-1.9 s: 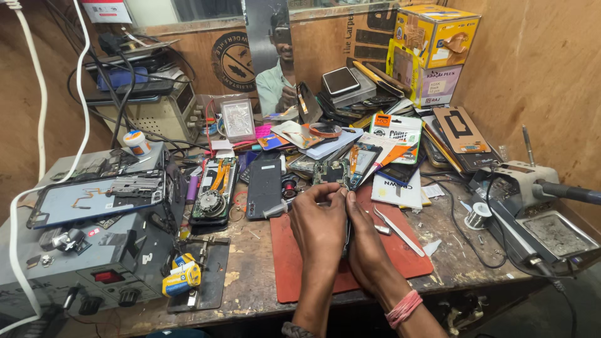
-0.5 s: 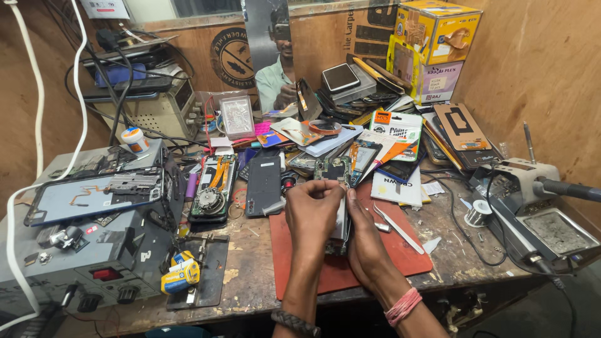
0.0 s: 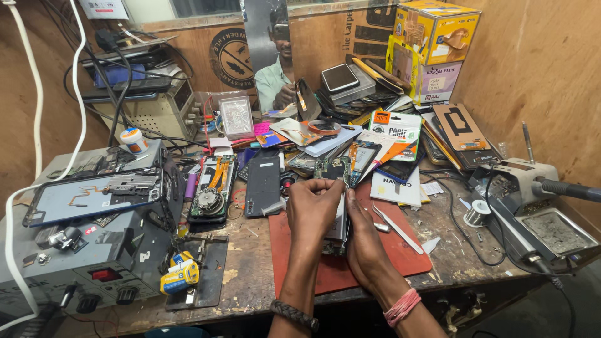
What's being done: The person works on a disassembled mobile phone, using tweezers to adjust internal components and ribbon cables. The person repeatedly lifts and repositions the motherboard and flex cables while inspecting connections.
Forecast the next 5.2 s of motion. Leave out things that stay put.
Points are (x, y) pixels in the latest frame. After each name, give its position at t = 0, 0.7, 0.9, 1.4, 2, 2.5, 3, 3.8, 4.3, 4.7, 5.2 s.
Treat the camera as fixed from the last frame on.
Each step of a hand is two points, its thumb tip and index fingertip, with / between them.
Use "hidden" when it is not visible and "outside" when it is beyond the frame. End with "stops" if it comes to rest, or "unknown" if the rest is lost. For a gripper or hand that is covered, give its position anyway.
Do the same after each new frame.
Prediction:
opened smartphone chassis with motherboard: (337, 205) (316, 200) (310, 217) (320, 238) (320, 236) (329, 255) (327, 237) (328, 235) (326, 237) (323, 241) (322, 240)
white phone battery: (338, 221) (312, 215) (302, 229) (303, 245) (309, 246) (313, 262) (313, 247) (310, 248) (310, 247) stops
silver tweezers: (400, 230) (400, 230) (400, 230) (373, 219) (344, 250) (359, 241) (349, 247) (331, 253) (335, 260) (348, 236) (343, 226)
left hand: (341, 182)/(334, 189) (332, 226)/(287, 189) (314, 244)/(279, 200) (306, 271)/(298, 212) (330, 255)/(317, 224) (330, 282)/(326, 244) (335, 262)/(329, 235) (330, 256)/(328, 240) (329, 254)/(327, 234) (305, 222)/(309, 216) (304, 224)/(298, 221)
right hand: (353, 196)/(345, 189) (361, 190)/(310, 200) (372, 193)/(347, 199) (391, 218)/(398, 214) (353, 247)/(355, 234) (375, 238)/(374, 230) (357, 246)/(357, 239) (355, 253)/(358, 242) (353, 253)/(358, 245) (357, 230)/(365, 223) (347, 248)/(354, 216)

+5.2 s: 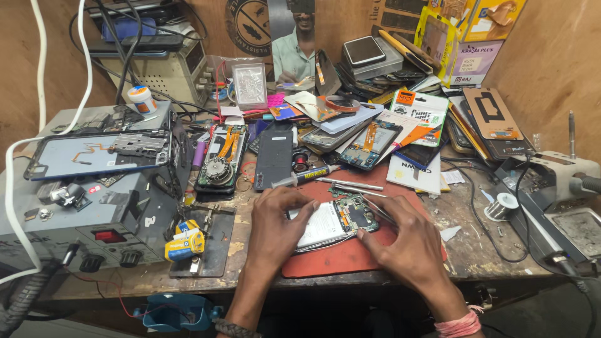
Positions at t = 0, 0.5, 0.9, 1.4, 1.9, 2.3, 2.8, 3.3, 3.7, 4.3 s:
white phone battery: (319, 224) (255, 184) (278, 185) (259, 177) (293, 189) (302, 190) (296, 189) stops
silver tweezers: (379, 210) (376, 210) (377, 212) (378, 212) (379, 214) (387, 219) (383, 230) (383, 232) (384, 234) (380, 237)
left hand: (317, 205)/(310, 201) (244, 182)/(234, 175) (268, 184)/(259, 171) (251, 180)/(244, 174) (284, 191)/(274, 178) (306, 194)/(302, 186) (339, 229)/(332, 217) (338, 232)/(334, 212) (339, 234)/(340, 211) (342, 234)/(341, 211)
right hand: (361, 232)/(370, 200) (359, 231)/(368, 201) (362, 230)/(368, 202) (364, 230)/(367, 202) (367, 227)/(370, 204) (377, 219)/(374, 206) (373, 229)/(370, 221) (371, 231)/(371, 223) (372, 234)/(372, 224) (370, 238)/(370, 227)

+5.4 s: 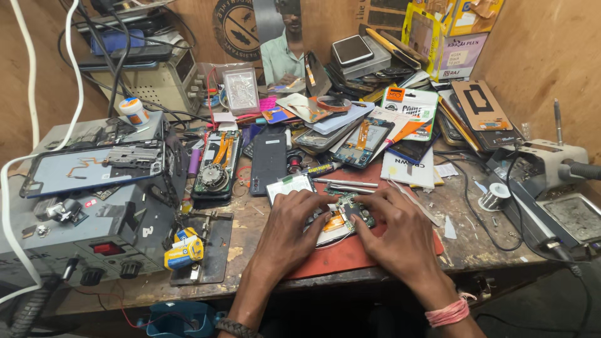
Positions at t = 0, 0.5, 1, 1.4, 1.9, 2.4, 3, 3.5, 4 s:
left hand: (328, 218)/(334, 198) (332, 218)/(332, 205) (336, 222)/(333, 214) (329, 218)/(328, 214) (328, 219)/(328, 213) (329, 222)/(329, 216) (334, 217)/(329, 217) (330, 219)/(329, 214) (327, 222)/(321, 196)
right hand: (356, 220)/(357, 201) (352, 225)/(349, 202) (352, 224)/(351, 210) (352, 224)/(352, 210) (352, 225)/(349, 211) (351, 224)/(348, 209) (351, 223)/(348, 207) (351, 225)/(348, 210) (363, 215)/(361, 200)

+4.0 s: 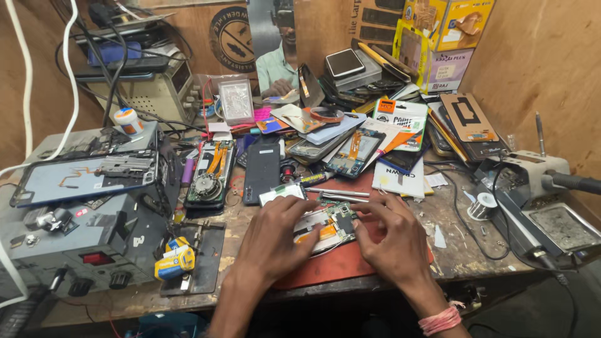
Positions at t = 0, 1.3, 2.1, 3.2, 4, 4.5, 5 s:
opened smartphone chassis with motherboard: (322, 230) (324, 218) (353, 193) (344, 200) (351, 198) (357, 193) (349, 203)
left hand: (320, 228)/(315, 202) (309, 253)/(293, 197) (356, 217)/(326, 172) (338, 217)/(337, 196) (327, 218)/(332, 195) (334, 226)/(335, 203) (331, 222)/(324, 190)
right hand: (356, 221)/(354, 206) (348, 232)/(358, 199) (365, 210)/(356, 208) (357, 204)/(352, 185) (365, 196)/(359, 185) (376, 191)/(366, 179) (373, 199)/(357, 181)

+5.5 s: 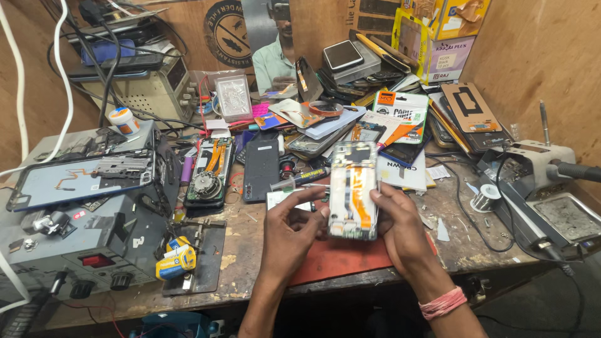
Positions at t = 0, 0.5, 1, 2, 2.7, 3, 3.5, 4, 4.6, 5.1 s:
opened smartphone chassis with motherboard: (353, 191) (354, 188) (352, 189) (345, 192) (344, 192) (348, 192) (350, 190) (357, 185) (326, 206) (334, 234)
silver tweezers: (425, 222) (425, 222) (425, 222) (425, 222) (425, 222) (425, 222) (425, 222) (425, 222) (425, 222) (399, 205)
left hand: (327, 213)/(323, 191) (339, 223)/(336, 208) (340, 217)/(334, 191) (325, 203)/(316, 177) (343, 217)/(330, 173) (336, 220)/(339, 192) (349, 233)/(352, 221) (361, 242)/(337, 216) (324, 237)/(292, 197) (321, 266)/(303, 219)
right hand: (374, 193)/(357, 183) (375, 191)/(358, 178) (373, 192)/(357, 181) (364, 198)/(348, 190) (365, 198)/(349, 189) (369, 196)/(353, 187) (372, 194)/(357, 185) (365, 201)/(362, 183) (377, 192)/(355, 193) (391, 206)/(400, 197)

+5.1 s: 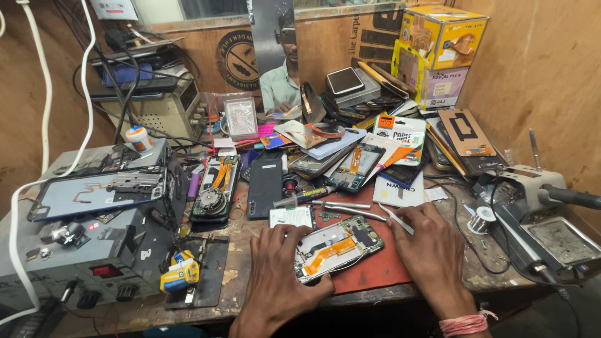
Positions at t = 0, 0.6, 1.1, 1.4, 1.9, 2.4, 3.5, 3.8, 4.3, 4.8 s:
silver tweezers: (398, 221) (398, 217) (393, 211) (353, 239) (339, 258) (336, 260) (329, 259) (324, 267) (329, 266) (320, 270)
left hand: (324, 279)/(306, 233) (329, 274)/(307, 217) (316, 274)/(306, 219) (315, 267)/(305, 215) (309, 271)/(303, 217) (310, 271)/(303, 216) (308, 269)/(304, 215) (306, 267)/(303, 215) (300, 260)/(303, 216) (301, 260)/(304, 217)
right hand: (391, 222)/(400, 214) (400, 220)/(404, 209) (401, 216)/(402, 212) (348, 242)/(349, 235) (333, 263)/(328, 248) (330, 262)/(325, 249) (325, 265)/(329, 258) (330, 273)/(333, 263) (327, 272)/(330, 258) (325, 277)/(331, 266)

